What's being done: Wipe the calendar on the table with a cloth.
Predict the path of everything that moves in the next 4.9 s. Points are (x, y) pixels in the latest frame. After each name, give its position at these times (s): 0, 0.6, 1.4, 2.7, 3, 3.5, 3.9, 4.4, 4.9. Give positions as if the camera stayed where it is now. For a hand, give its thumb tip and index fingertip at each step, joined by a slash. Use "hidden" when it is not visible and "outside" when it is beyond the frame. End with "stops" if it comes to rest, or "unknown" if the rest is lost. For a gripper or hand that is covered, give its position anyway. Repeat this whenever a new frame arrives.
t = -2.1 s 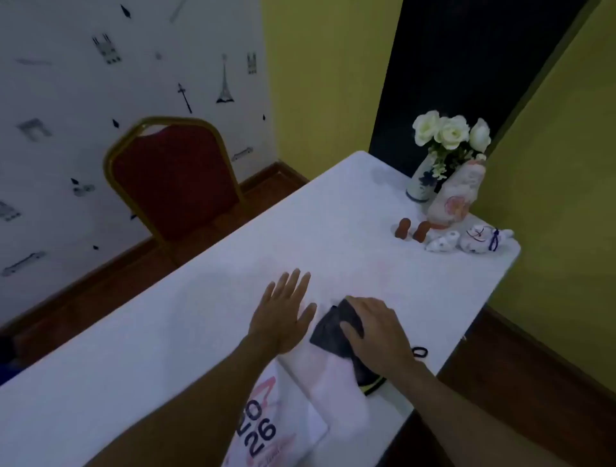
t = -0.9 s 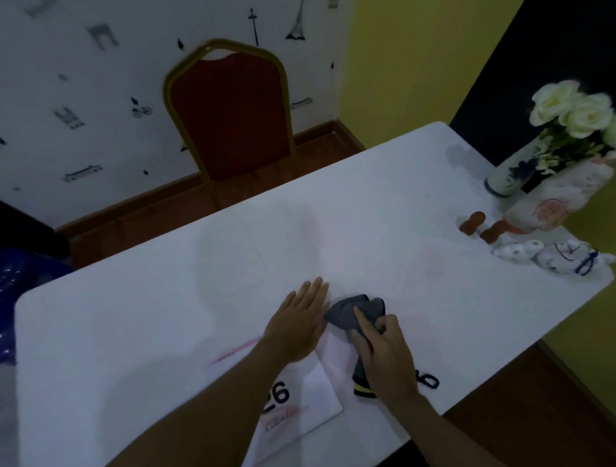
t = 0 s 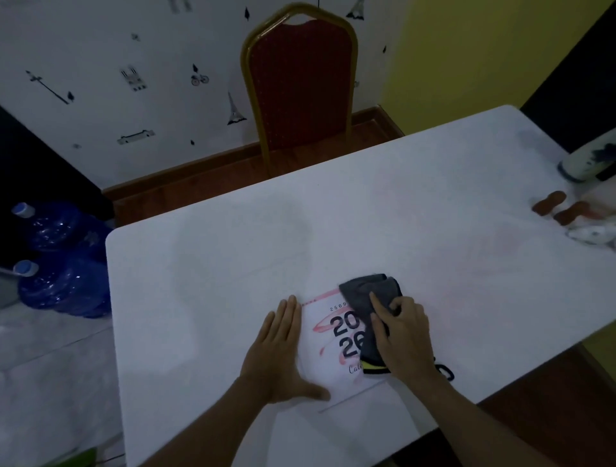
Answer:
gray cloth with yellow trim: (372, 318) (347, 326) (362, 320) (332, 352) (336, 354) (353, 358) (347, 359) (330, 370) (353, 335)
left hand: (332, 393)/(295, 302) (334, 390)/(299, 297) (333, 391)/(291, 305) (327, 395)/(285, 308) (326, 397)/(285, 307) (325, 389)/(287, 307) (300, 346)/(289, 304) (304, 351)/(287, 304) (305, 351)/(286, 304)
right hand: (377, 318)/(375, 294) (349, 324)/(345, 306) (364, 319)/(361, 299) (337, 353)/(317, 328) (336, 354)/(329, 327) (351, 356)/(350, 334) (344, 356)/(349, 336) (331, 372)/(328, 344) (357, 337)/(350, 314)

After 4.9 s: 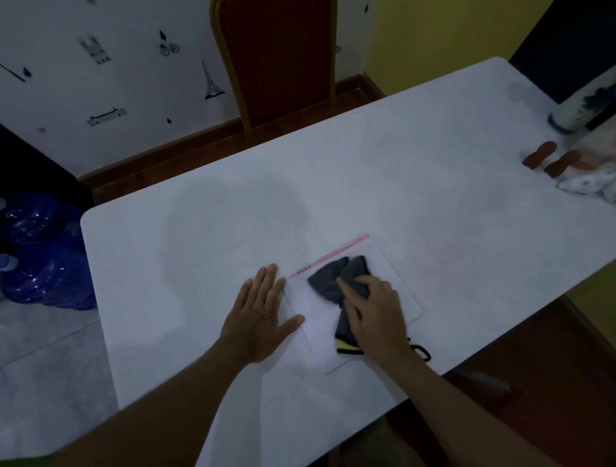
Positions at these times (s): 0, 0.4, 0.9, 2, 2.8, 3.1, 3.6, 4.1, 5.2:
gray cloth with yellow trim: (347, 299) (354, 278) (340, 300) (328, 296) (312, 312) (375, 298) (382, 295) (351, 274) (366, 268)
left hand: (299, 317)/(277, 273) (299, 316)/(278, 272) (299, 315)/(278, 271) (287, 306)/(277, 271) stops
right hand: (351, 300)/(343, 278) (355, 280)/(352, 259) (345, 301)/(336, 280) (327, 294)/(326, 274) (308, 310)/(313, 287) (374, 294)/(379, 276) (381, 294)/(382, 273) (352, 271)/(353, 251) (365, 267)/(374, 250)

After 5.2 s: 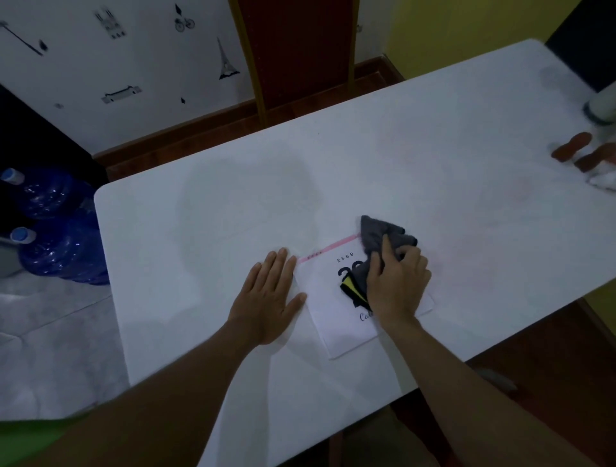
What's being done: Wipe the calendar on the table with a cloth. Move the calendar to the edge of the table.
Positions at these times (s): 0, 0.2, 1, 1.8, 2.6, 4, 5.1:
gray cloth with yellow trim: (377, 258) (350, 267) (355, 269) (387, 265) (439, 253) (456, 255) (456, 255)
left hand: (301, 293)/(288, 255) (301, 294)/(289, 255) (301, 295)/(289, 256) (302, 293)/(289, 254) (321, 297)/(288, 253) (323, 296)/(289, 283) (315, 263)/(315, 228)
right hand: (377, 257)/(388, 240) (348, 269)/(354, 248) (352, 264)/(362, 245) (391, 268)/(392, 246) (453, 255)/(445, 233) (389, 277)/(402, 267) (383, 248)/(394, 226)

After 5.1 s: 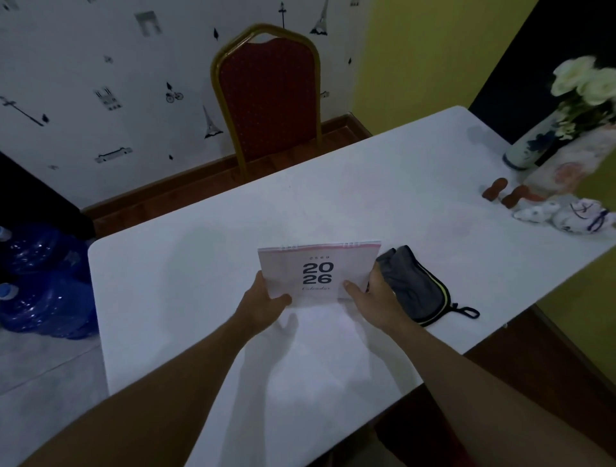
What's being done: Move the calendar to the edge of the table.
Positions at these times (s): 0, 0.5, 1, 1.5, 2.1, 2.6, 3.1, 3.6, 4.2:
left hand: (288, 299)/(287, 268) (274, 278)/(275, 251) (313, 189)/(315, 168) (414, 131)/(418, 110) (464, 142)/(461, 133) (451, 156)/(451, 146) (459, 150)/(449, 146) (455, 154)/(443, 145) (478, 132)/(458, 122)
right hand: (345, 281)/(353, 262) (354, 276)/(354, 259) (395, 197)/(395, 191) (486, 138)/(489, 141) (522, 151)/(522, 157) (516, 162)/(520, 156) (511, 156)/(521, 154) (513, 154)/(517, 158) (550, 130)/(549, 141)

